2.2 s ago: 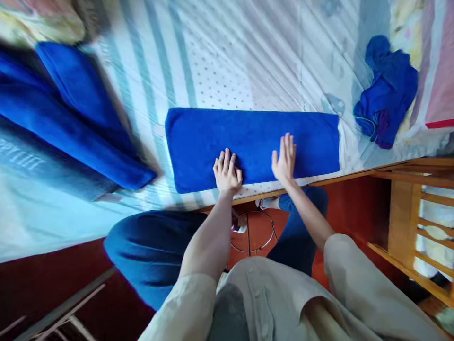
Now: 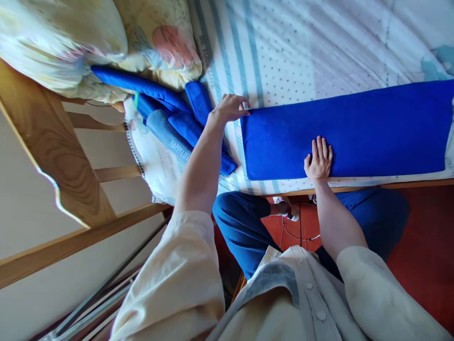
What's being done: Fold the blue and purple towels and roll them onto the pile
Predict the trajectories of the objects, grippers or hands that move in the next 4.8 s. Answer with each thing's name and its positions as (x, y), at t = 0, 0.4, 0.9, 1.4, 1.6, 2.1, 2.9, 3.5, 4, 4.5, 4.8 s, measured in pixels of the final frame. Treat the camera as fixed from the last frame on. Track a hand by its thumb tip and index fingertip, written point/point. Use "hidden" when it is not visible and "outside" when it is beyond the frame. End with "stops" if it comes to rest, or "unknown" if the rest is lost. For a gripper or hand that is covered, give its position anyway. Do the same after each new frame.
blue towel: (344, 133) (308, 140) (308, 140) (308, 140) (308, 140) (308, 140) (308, 140) (308, 140) (308, 140) (334, 137) (332, 135)
left hand: (251, 99)/(249, 100) (278, 129)/(275, 115) (284, 133)/(279, 116) (301, 149)/(299, 133) (302, 150)/(299, 133) (299, 150)/(298, 134) (300, 151)/(295, 133) (292, 194)/(297, 182) (321, 128)/(324, 115) (350, 101)/(341, 91) (338, 90)/(327, 91)
right hand: (308, 154)/(311, 139) (308, 155)/(311, 140) (308, 155)/(310, 139) (307, 156)/(308, 140) (338, 141)/(337, 126) (419, 95)/(431, 77) (423, 176)/(433, 162) (327, 177)/(324, 176) stops

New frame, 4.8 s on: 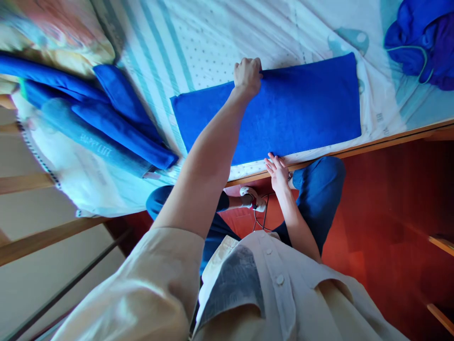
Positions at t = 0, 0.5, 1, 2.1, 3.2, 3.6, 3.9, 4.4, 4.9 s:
blue towel: (268, 114) (267, 129) (247, 177) hidden (151, 127) (223, 135) (226, 131) (230, 149) (226, 149)
left hand: (266, 69)/(259, 71) (246, 60)/(250, 48) (118, 8)/outside unknown
right hand: (275, 155)/(271, 154) (281, 168)/(279, 171) (337, 178)/(331, 165) unknown

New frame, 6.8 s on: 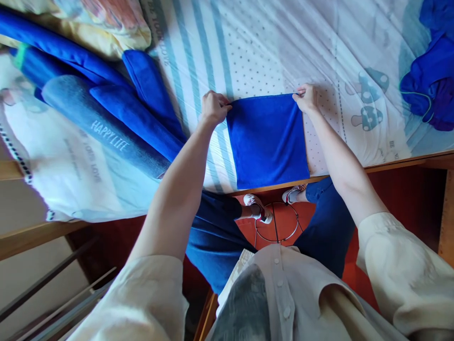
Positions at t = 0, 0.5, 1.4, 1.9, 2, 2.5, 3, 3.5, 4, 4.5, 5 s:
blue towel: (267, 140) (263, 135) (263, 135) (269, 150) (270, 150) (267, 163) (267, 160) (269, 158) (270, 160) (269, 156) (271, 160)
left hand: (232, 105)/(229, 102) (252, 115)/(246, 101) (258, 167)/(250, 151) (242, 178)/(236, 168) (241, 178)/(237, 171) (237, 182)/(241, 181) (241, 175)/(239, 173) (239, 169)/(237, 170) (238, 168)/(237, 173) (238, 167)/(236, 169) (251, 180)/(253, 173)
right hand: (289, 87)/(293, 92) (272, 116)/(271, 101) (275, 158)/(276, 141) (310, 169)/(309, 163) (308, 170)/(308, 167) (304, 172)/(303, 171) (303, 176)/(304, 172) (304, 170)/(306, 169) (301, 167)/(302, 168) (300, 164)/(301, 167) (290, 177)/(288, 169)

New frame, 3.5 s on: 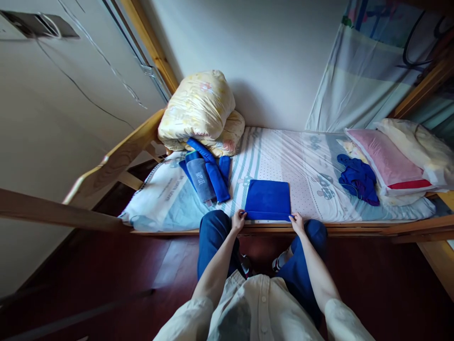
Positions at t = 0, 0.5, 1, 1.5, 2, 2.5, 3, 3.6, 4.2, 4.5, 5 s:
left hand: (247, 212)/(245, 213) (246, 212)/(244, 216) (245, 213)/(243, 215) (251, 223)/(254, 219) (244, 222)/(251, 214) (244, 212)/(243, 213) (243, 213)/(243, 214) (243, 215)/(244, 211) (245, 220)/(252, 214) (242, 220)/(250, 215) (245, 213)/(247, 210)
right hand: (289, 215)/(291, 217) (288, 217)/(289, 218) (288, 217)/(289, 220) (280, 224)/(279, 218) (287, 220)/(283, 214) (288, 213)/(287, 214) (288, 214)/(288, 217) (289, 213)/(288, 210) (291, 218)/(284, 214) (291, 221)/(283, 216) (288, 215)/(285, 209)

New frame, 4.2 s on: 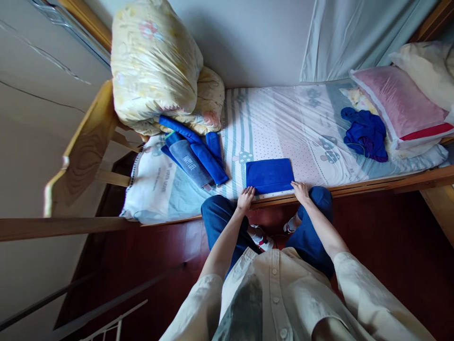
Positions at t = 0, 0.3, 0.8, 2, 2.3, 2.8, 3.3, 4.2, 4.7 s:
left hand: (250, 196)/(256, 188) (246, 196)/(254, 190) (248, 189)/(250, 186) (245, 188)/(245, 186) (256, 195)/(258, 187) (249, 192)/(253, 183) (246, 196)/(251, 189) (246, 184)/(245, 185) (245, 182)/(245, 180)
right hand: (296, 187)/(288, 184) (297, 190)/(288, 186) (293, 185)/(289, 179) (294, 182)/(292, 182) (289, 189)/(284, 183) (292, 185)/(286, 179) (294, 188)/(287, 184) (291, 178)/(290, 181) (287, 178)/(286, 170)

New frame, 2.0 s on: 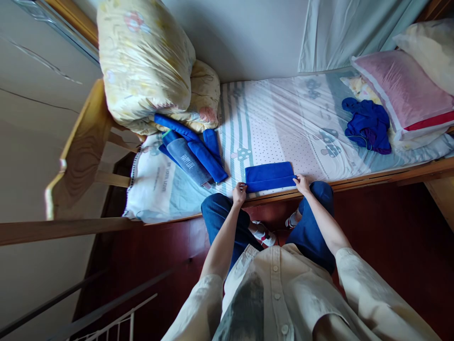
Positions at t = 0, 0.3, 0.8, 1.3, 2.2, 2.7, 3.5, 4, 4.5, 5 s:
blue towel: (270, 176) (269, 176) (269, 175) (270, 179) (269, 179) (268, 178) (270, 173) (253, 165) (212, 154) (201, 159)
left hand: (244, 185)/(245, 183) (255, 191)/(258, 184) (249, 189)/(253, 180) (246, 193)/(251, 186) (245, 181)/(245, 182) (245, 179)/(244, 177) (246, 186)/(249, 180) (252, 179)/(241, 170) (221, 173)/(214, 168) (212, 176)/(206, 170)
right hand: (294, 178)/(293, 177) (289, 185)/(284, 179) (292, 181)/(286, 175) (294, 184)/(287, 180) (291, 173)/(290, 177) (286, 174)/(286, 166) (256, 181)/(254, 172) (239, 167)/(241, 156) (187, 161)/(196, 146) (177, 165)/(185, 152)

